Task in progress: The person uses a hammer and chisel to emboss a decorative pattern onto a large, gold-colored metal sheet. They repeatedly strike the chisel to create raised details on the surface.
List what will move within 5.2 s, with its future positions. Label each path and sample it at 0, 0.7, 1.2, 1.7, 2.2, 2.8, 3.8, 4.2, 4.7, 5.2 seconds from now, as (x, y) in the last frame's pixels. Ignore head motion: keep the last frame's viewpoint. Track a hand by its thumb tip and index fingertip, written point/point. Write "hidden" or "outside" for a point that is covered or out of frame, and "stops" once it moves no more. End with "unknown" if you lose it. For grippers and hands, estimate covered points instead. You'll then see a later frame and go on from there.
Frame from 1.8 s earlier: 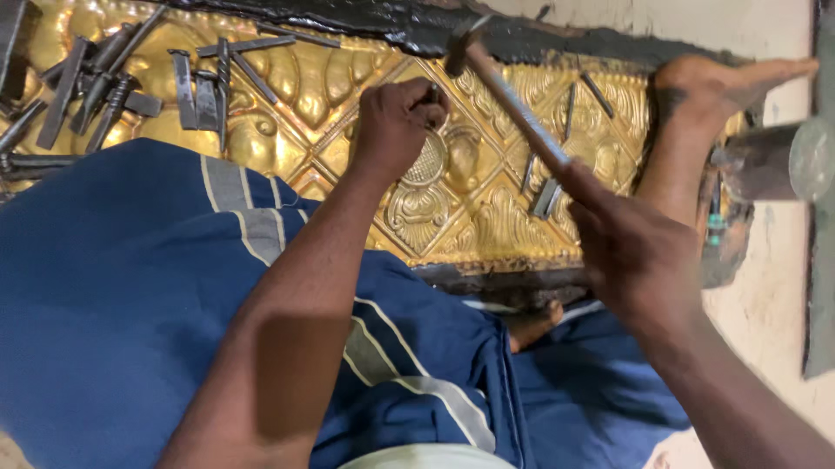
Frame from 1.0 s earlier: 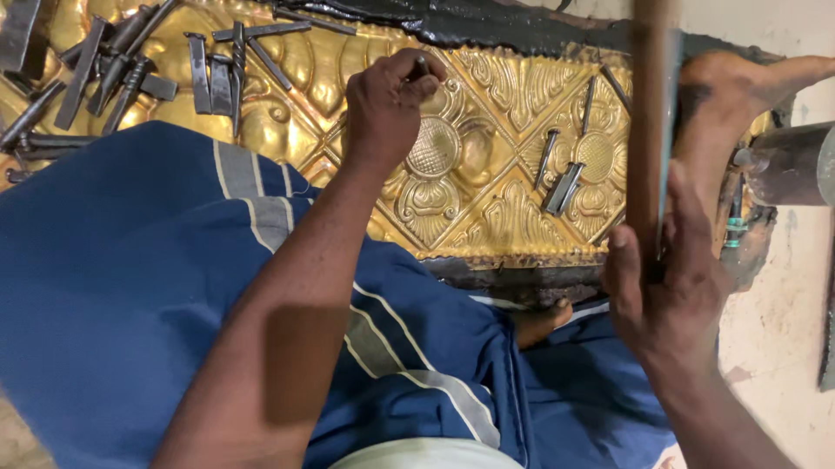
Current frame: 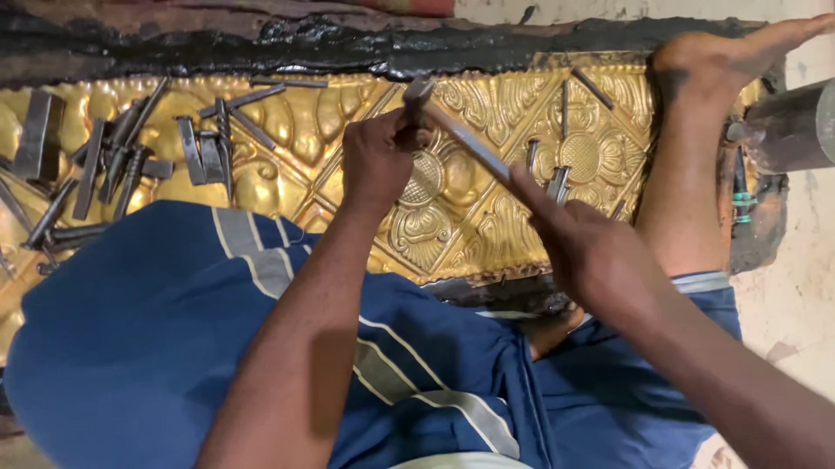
wooden-handled hammer with blue stripe: (475, 147) (488, 138) (601, 115) (491, 146) (565, 132) (569, 134) (527, 207) (556, 155) (527, 132) (663, 122)
small steel chisel: (417, 126) (421, 125) (425, 111) (425, 122) (424, 115) (427, 104) (394, 80) (418, 96) stops
left hand: (426, 128)/(426, 121) (410, 129)/(431, 115) (427, 119)/(433, 119) (424, 118)/(433, 111) (433, 122)/(433, 117) (427, 115)/(429, 112) (406, 91)/(397, 83) (418, 103)/(422, 93) stops
right hand: (559, 243)/(538, 178) (563, 240)/(543, 176) (571, 254)/(558, 187) (557, 253)/(549, 179) (582, 253)/(590, 190) (581, 229)/(582, 172) (534, 278)/(546, 249) (571, 242)/(589, 194) (559, 225)/(556, 181) (597, 198)/(623, 155)

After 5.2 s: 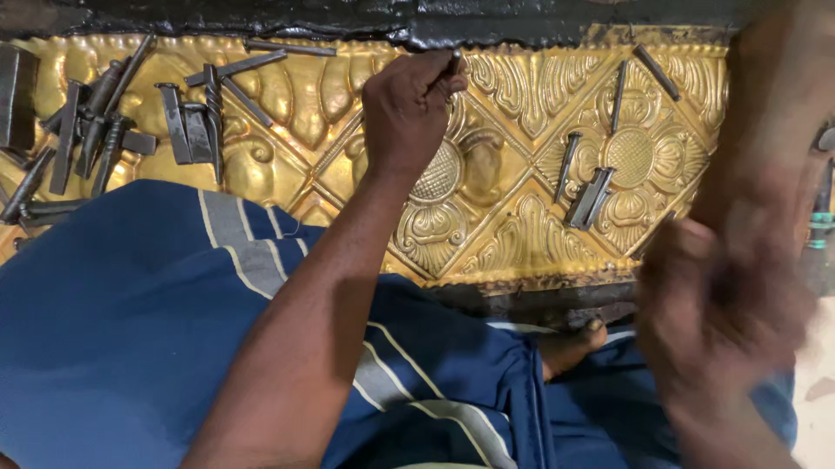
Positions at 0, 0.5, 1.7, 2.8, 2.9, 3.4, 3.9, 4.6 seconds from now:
wooden-handled hammer with blue stripe: (763, 124) (724, 162) (637, 114) (633, 138) (779, 142) (603, 121) (722, 107) (590, 148)
small steel chisel: (454, 64) (455, 68) (445, 50) (500, 57) (507, 52) (505, 50) (517, 53) (448, 74)
left hand: (445, 75)/(451, 58) (451, 71)/(453, 54) (457, 58)/(451, 44) (504, 83)/(501, 60) (501, 83)/(493, 65) (506, 79)/(494, 62) (506, 82)/(499, 63) (462, 83)/(454, 73)
right hand: (655, 211)/(698, 161) (589, 223)/(599, 177) (633, 234)/(683, 173) (638, 216)/(659, 175) (648, 212)/(656, 196) (628, 196)/(646, 144) (663, 191)/(690, 147) (612, 250)/(642, 190)

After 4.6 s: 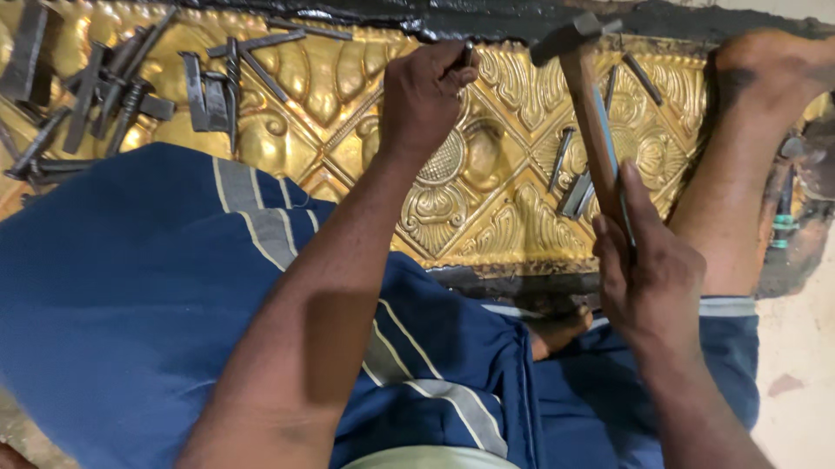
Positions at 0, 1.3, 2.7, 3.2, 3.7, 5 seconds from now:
wooden-handled hammer with blue stripe: (596, 130) (650, 122) (531, 106) (645, 88) (559, 116) (742, 119)
small steel chisel: (466, 56) (457, 66) (456, 74) (460, 83) (456, 92) (441, 77)
left hand: (477, 66)/(471, 56) (468, 73)/(460, 64) (458, 79)/(463, 81) (455, 89)/(455, 94) (465, 99)/(460, 100) (459, 84)/(455, 86)
right hand: (609, 228)/(643, 169) (621, 222)/(665, 155) (589, 207)/(589, 159) (617, 204)/(631, 163) (616, 230)/(598, 165) (657, 237)/(734, 172)

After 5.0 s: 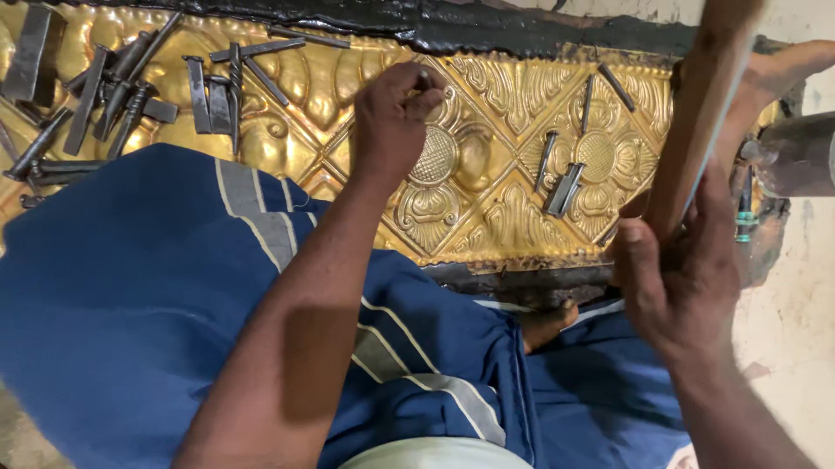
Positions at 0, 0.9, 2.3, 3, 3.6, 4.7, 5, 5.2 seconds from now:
wooden-handled hammer with blue stripe: (702, 111) (630, 121) (468, 278) (481, 290) (522, 197) (512, 151) (503, 156) (644, 191)
small steel chisel: (424, 83) (444, 94) hidden (415, 60) (439, 61) (452, 84) (446, 91) (454, 80)
left hand: (442, 90)/(437, 92) (448, 104)/(449, 98) (542, 273)/(544, 259) (383, 65)/(378, 67) (421, 83)/(421, 69) (420, 92)/(428, 86) (416, 97)/(423, 95) (417, 93)/(422, 81)
right hand: (635, 223)/(699, 159) (583, 214)/(585, 146) (490, 361)/(484, 335) (498, 349)/(488, 314) (526, 280)/(538, 239) (518, 236)/(544, 195) (507, 244)/(538, 202) (554, 248)/(585, 216)

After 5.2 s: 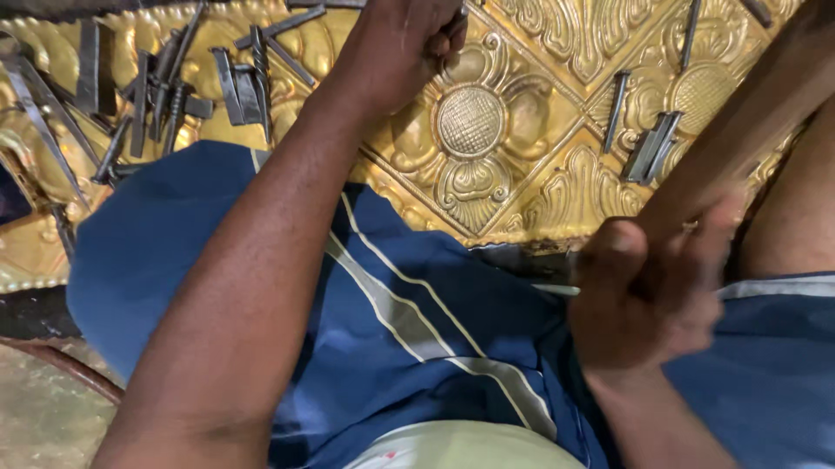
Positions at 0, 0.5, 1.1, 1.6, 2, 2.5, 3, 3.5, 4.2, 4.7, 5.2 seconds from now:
wooden-handled hammer with blue stripe: (731, 130) (763, 161) (671, 210) (675, 199) (594, 117) (680, 76) (499, 88) (736, 78) (596, 97) (634, 52) (535, 59)
small steel chisel: (453, 26) (484, 252) (424, 151) (362, 47) outside (447, 17) (444, 18) outside (435, 24) (438, 16) (431, 31)
left hand: (443, 49)/(443, 34) (427, 37)/(438, 11) (488, 250)/(487, 241) (351, 7)/outside (443, 25)/(430, 14) (436, 39)/(439, 32) (437, 29)/(440, 30) (428, 37)/(435, 34) (427, 30)/(436, 35) (431, 45)/(432, 46) (439, 39)/(439, 33)
right hand: (598, 216)/(638, 173) (674, 280)/(757, 237) (632, 311)/(671, 266) (625, 298)/(679, 250) (576, 218)/(609, 152) (594, 189)/(653, 127) (541, 179)/(558, 125) (580, 176)/(610, 121) (593, 155)/(633, 89) (591, 161)/(619, 105) (571, 169)/(589, 94)

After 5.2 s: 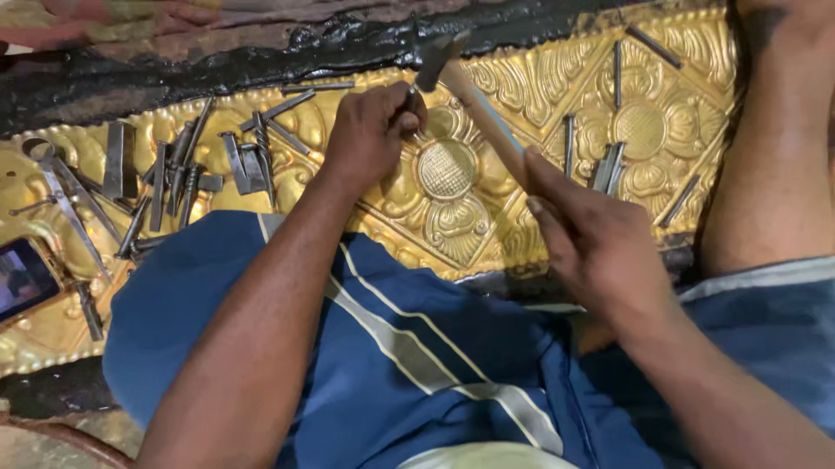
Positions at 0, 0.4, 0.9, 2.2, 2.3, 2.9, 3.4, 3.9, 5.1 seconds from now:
wooden-handled hammer with blue stripe: (489, 120) (581, 100) (547, 174) (516, 156) (598, 158) (603, 181) (592, 189) (536, 175) (498, 169)
small steel chisel: (408, 103) (418, 96) (411, 112) (420, 127) (428, 107) (440, 119) (444, 132) (430, 130) (419, 123)
left hand: (418, 107)/(417, 102) (413, 125)/(415, 120) (419, 120)/(421, 108) (425, 127)/(425, 115) (424, 135)/(425, 125) (432, 140)/(433, 133) (441, 134)/(440, 123) (435, 133)/(434, 124) (411, 130)/(424, 123)
right hand: (535, 202)/(536, 142) (568, 200)/(575, 159) (553, 269)/(579, 217) (549, 252)/(564, 213) (560, 250)/(580, 217) (547, 270)/(575, 240) (548, 261)/(572, 234) (542, 259)/(563, 233) (531, 252)/(548, 218)

